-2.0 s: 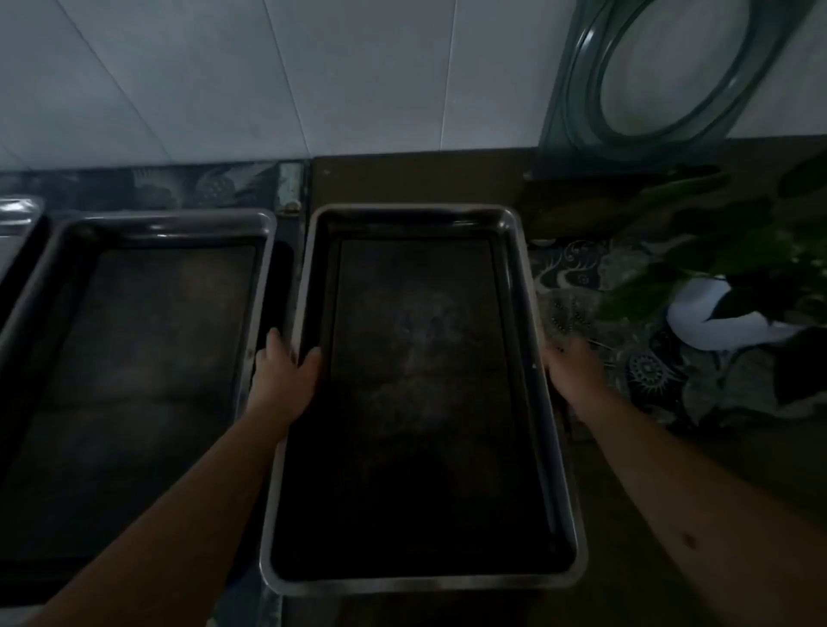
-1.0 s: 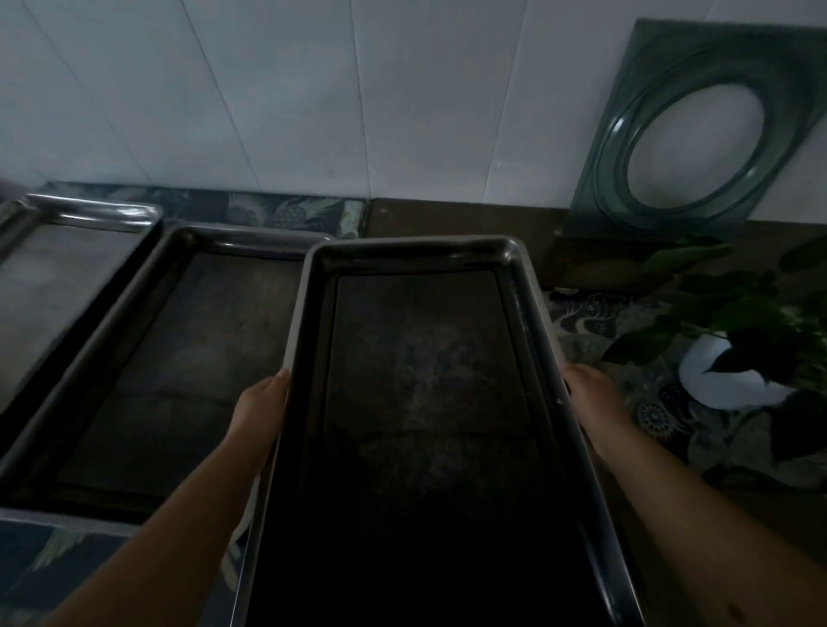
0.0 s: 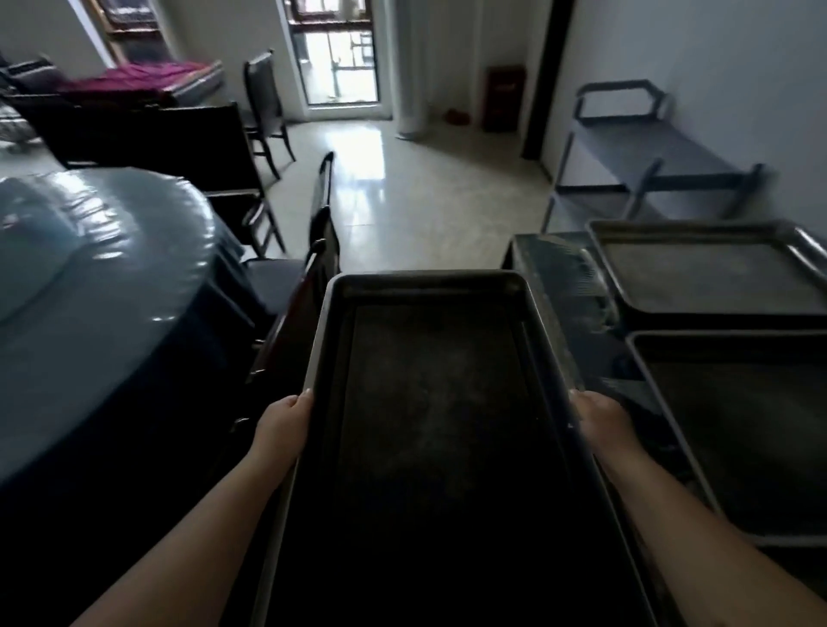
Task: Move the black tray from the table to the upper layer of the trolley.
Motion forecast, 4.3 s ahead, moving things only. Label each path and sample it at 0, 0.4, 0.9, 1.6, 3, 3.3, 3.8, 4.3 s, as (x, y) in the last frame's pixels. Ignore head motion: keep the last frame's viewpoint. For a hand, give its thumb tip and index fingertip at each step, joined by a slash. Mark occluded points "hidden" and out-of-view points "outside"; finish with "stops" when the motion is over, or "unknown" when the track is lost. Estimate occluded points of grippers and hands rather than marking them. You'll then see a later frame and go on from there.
black metal tray: (430, 433) (441, 389) (462, 288) (423, 191) (509, 118) (531, 120) (559, 120) (599, 118)
left hand: (313, 388)/(327, 418) (325, 350)/(340, 374) (365, 267)/(373, 291) (357, 179)/(364, 194) (499, 92)/(494, 103) (529, 93)/(522, 105) (552, 98)/(545, 109) (583, 104)/(578, 112)
right hand: (569, 393)/(564, 405) (561, 351)/(555, 372) (557, 265)/(553, 283) (495, 176)/(489, 185) (551, 132)/(542, 134) (571, 138)/(562, 139) (602, 138)/(593, 143) (650, 133)/(640, 134)

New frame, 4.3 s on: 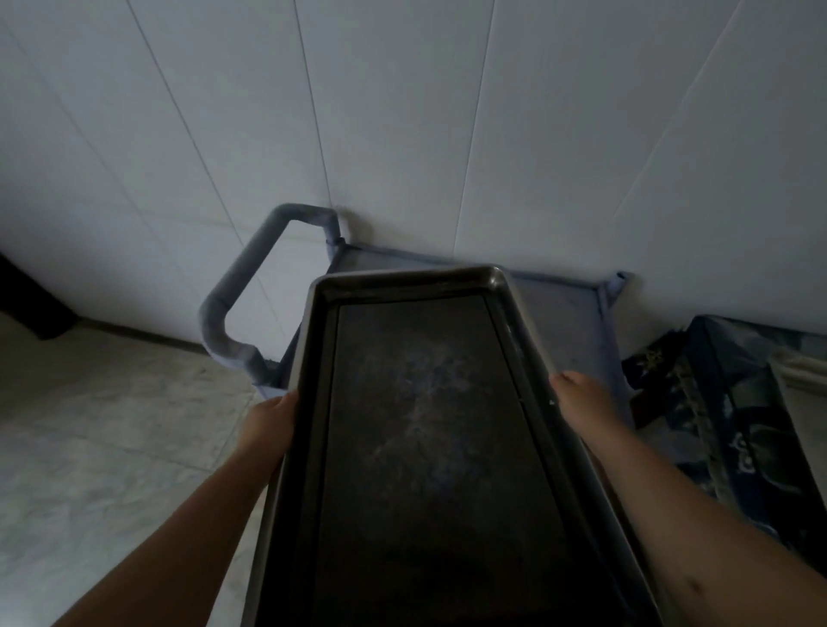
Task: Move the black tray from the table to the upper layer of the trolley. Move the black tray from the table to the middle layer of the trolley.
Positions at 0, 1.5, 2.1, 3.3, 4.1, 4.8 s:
black metal tray: (424, 424) (443, 341) (449, 334) (479, 338) stops
left hand: (304, 397)/(307, 414) (385, 398)/(405, 404) (390, 389)/(398, 401) (424, 451)/(410, 380) outside unknown
right hand: (554, 377)/(553, 398) (546, 346)/(552, 334) (602, 471)/(591, 472) (479, 485)/(530, 433) outside unknown

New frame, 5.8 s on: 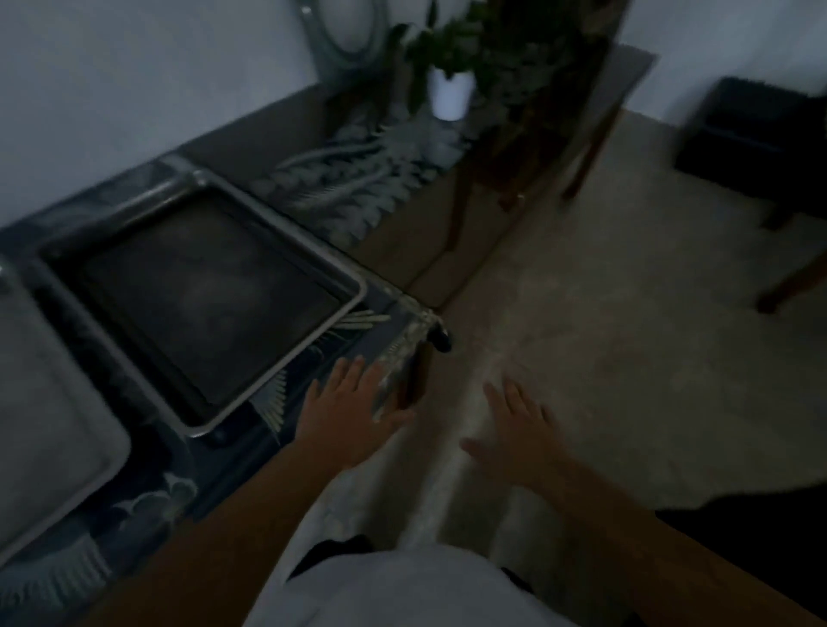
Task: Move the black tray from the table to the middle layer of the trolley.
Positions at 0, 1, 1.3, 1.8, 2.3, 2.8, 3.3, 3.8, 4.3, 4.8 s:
black metal tray: (207, 295) (235, 292) (276, 325) (300, 349) (294, 338) (277, 345) (260, 536) outside outside outside
left hand: (406, 407)/(378, 355) (286, 385)/(276, 404) (344, 429)/(337, 445) (196, 392)/(192, 410) (149, 346)/(170, 364) (133, 403)/(123, 401) outside outside unknown
right hand: (462, 434)/(490, 379) (330, 350)/(346, 338) (391, 388)/(401, 378) (343, 264)/(354, 267) (324, 218)/(328, 232) (318, 204)/(317, 219) (190, 356)/(202, 370) outside outside unknown

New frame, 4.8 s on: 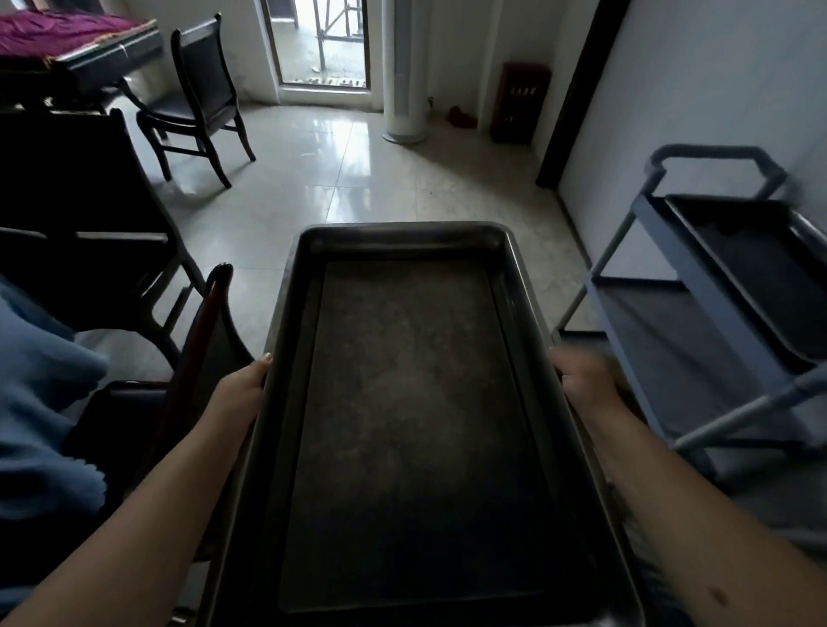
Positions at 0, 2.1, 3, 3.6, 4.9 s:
black metal tray: (413, 411) (503, 156) (605, 310) (617, 339) (617, 317)
left hand: (279, 370)/(291, 365) (523, 168)/(517, 176) (600, 288)/(590, 296) (609, 296)/(606, 303) (601, 311)/(605, 318)
right hand: (550, 348)/(537, 360) (542, 269)/(533, 263) (653, 392)/(645, 395) (695, 388)/(697, 400) (678, 411)/(667, 409)

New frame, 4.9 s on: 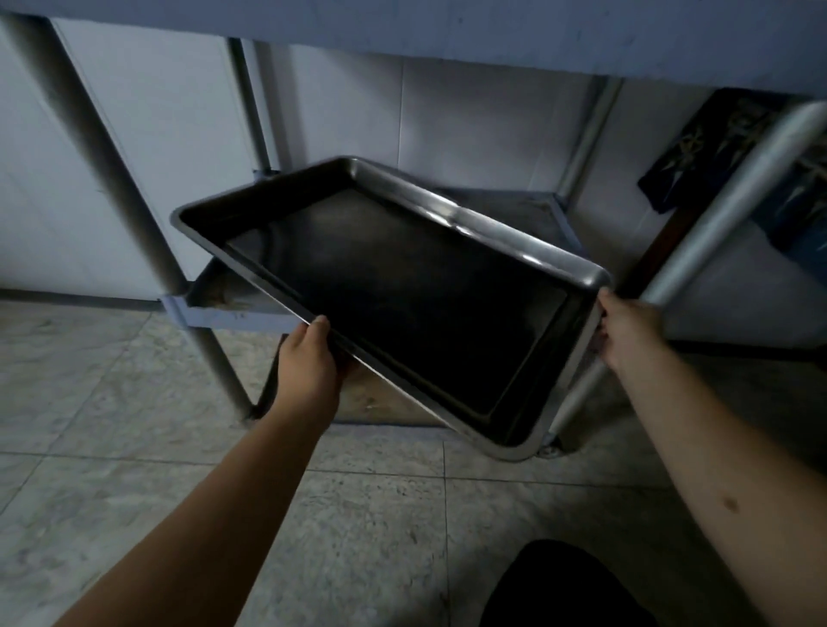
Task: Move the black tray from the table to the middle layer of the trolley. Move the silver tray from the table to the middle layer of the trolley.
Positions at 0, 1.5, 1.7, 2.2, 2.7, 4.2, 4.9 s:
black metal tray: (401, 291) (408, 238) (420, 239) stops
left hand: (325, 321)/(341, 322) (438, 330)/(416, 324) (427, 350)/(409, 294) unknown
right hand: (598, 291)/(601, 305) (502, 295)/(509, 282) (446, 337)/(486, 276) unknown

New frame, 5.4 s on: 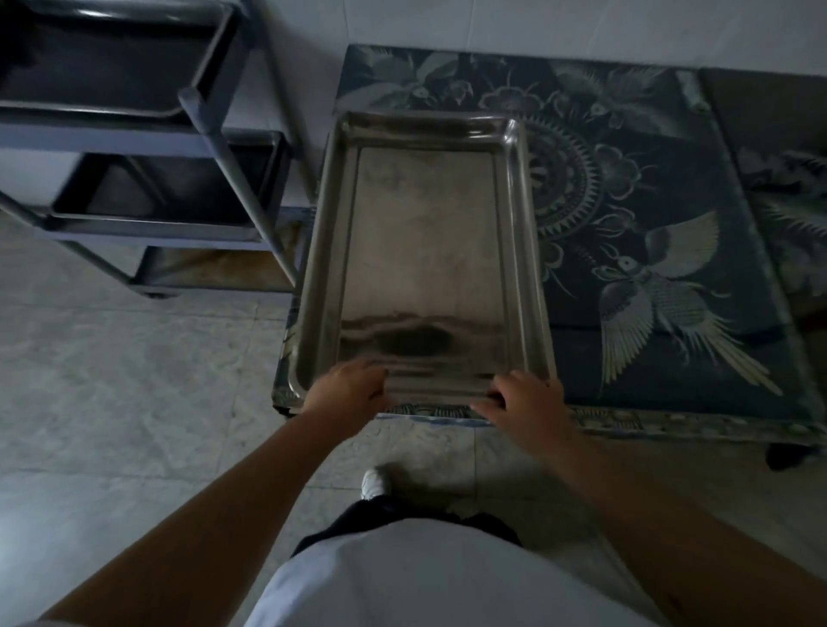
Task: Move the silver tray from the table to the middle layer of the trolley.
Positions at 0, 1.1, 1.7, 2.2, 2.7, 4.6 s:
silver metal tray: (424, 256) (419, 286) (405, 307) (247, 429) outside outside
left hand: (395, 396)/(386, 393) (323, 214)/(327, 238) (251, 242)/(261, 246) outside/(9, 578) outside outside
right hand: (473, 398)/(497, 404) (530, 217)/(526, 233) (546, 221)/(538, 235) (280, 261)/(291, 273) outside/(17, 515) outside

